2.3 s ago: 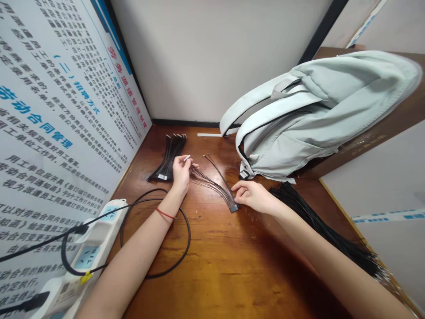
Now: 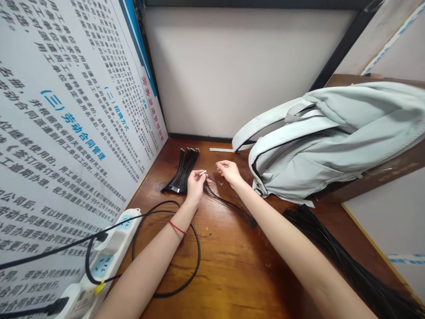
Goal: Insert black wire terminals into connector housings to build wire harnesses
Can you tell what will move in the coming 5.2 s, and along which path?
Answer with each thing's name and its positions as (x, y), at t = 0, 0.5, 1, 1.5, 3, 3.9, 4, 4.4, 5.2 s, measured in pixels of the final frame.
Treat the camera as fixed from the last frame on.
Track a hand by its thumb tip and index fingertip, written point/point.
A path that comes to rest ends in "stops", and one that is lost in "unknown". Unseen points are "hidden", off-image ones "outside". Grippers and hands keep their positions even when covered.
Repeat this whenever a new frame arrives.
black wire harness with end connectors: (227, 203) (220, 196) (220, 197) (222, 198) (224, 201) stops
left hand: (207, 173)/(203, 172) (210, 175)/(208, 171) (212, 176)/(209, 172) (213, 177)/(212, 172) (206, 173)/(203, 170) stops
right hand: (217, 164)/(216, 165) (210, 176)/(210, 176) (210, 175)/(210, 177) (211, 175)/(212, 176) (222, 192)/(222, 190) (246, 229)/(235, 212) (247, 229)/(235, 212) (249, 228)/(235, 212) (226, 188)/(222, 190)

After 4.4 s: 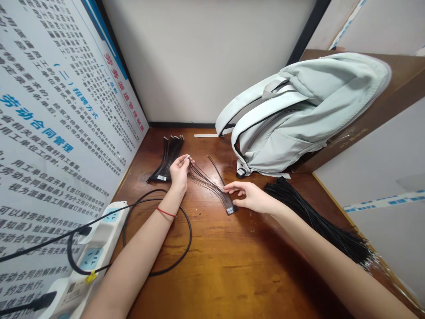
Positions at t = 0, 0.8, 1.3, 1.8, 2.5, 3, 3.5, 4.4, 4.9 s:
left hand: (191, 157)/(187, 156) (192, 158)/(189, 155) (192, 157)/(189, 156) (194, 157)/(191, 156) (194, 159)/(192, 155) (195, 159)/(193, 156) stops
right hand: (235, 202)/(222, 191) (213, 171)/(209, 172) (205, 161)/(205, 160) (208, 161)/(208, 162) (197, 157)/(197, 159) (196, 159)/(196, 161) (197, 159)/(196, 161) (199, 158)/(197, 161) (198, 162)/(196, 163)

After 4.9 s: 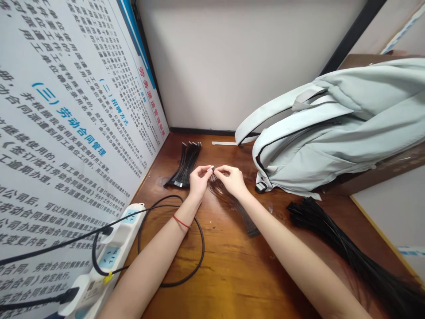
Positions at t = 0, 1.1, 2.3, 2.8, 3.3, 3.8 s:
right hand: (215, 172)/(212, 173) (257, 224)/(249, 220) (256, 220)/(247, 216) (241, 195)/(236, 194) (223, 169)/(219, 170) (217, 164)/(215, 166)

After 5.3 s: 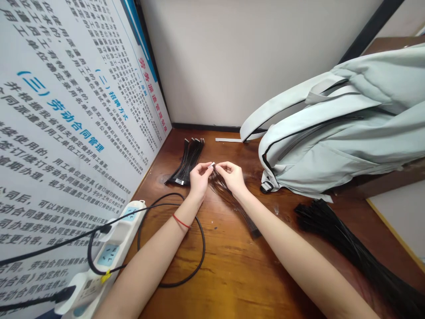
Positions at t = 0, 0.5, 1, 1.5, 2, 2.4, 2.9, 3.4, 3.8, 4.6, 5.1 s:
right hand: (215, 166)/(216, 167) (215, 167)/(216, 168) (215, 166)/(217, 168) (217, 166)/(218, 168) (232, 157)/(228, 162) (226, 170)/(225, 173) (220, 165)/(218, 165) (218, 166)/(218, 167) (217, 168)/(217, 170) (218, 167)/(218, 170) (220, 166)/(217, 166)

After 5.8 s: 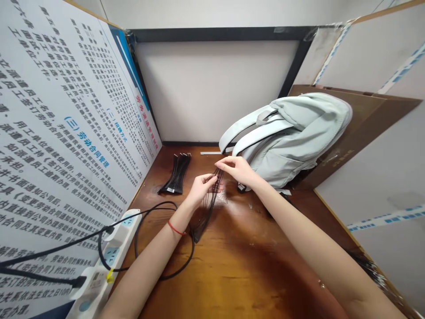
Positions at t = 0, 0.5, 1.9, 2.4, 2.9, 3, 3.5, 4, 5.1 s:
black wire harness with end connectors: (211, 205) (218, 188) (216, 198) (212, 199) (217, 205) stops
left hand: (220, 176)/(221, 179) (208, 196)/(203, 199) (188, 193)/(183, 192) (184, 196)/(179, 194) (189, 201)/(187, 198) (189, 200)/(187, 194) (206, 224)/(200, 206) (205, 220)/(202, 203) (214, 223)/(207, 204)
right hand: (216, 164)/(215, 167) (250, 163)/(250, 165) (247, 193)/(249, 197) (244, 193)/(245, 196) (246, 199)/(244, 199) (246, 199)/(243, 199) (216, 213)/(209, 200) (207, 218)/(201, 202) (242, 216)/(243, 201)

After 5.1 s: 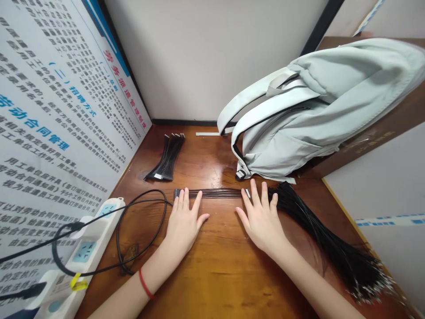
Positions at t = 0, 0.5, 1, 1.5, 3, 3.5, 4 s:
black wire harness with end connectors: (212, 193) (213, 194) (213, 194) (213, 193) (209, 190) (181, 155) (172, 155)
left hand: (207, 213)/(200, 192) (203, 213)/(192, 189) (202, 212)/(190, 192) (202, 213)/(189, 192) (191, 194)/(190, 195) (172, 165)/(172, 162) (176, 160)/(176, 157)
right hand: (238, 207)/(241, 190) (247, 206)/(245, 190) (245, 205)/(243, 190) (244, 205)/(244, 188) (240, 205)/(232, 198) stops

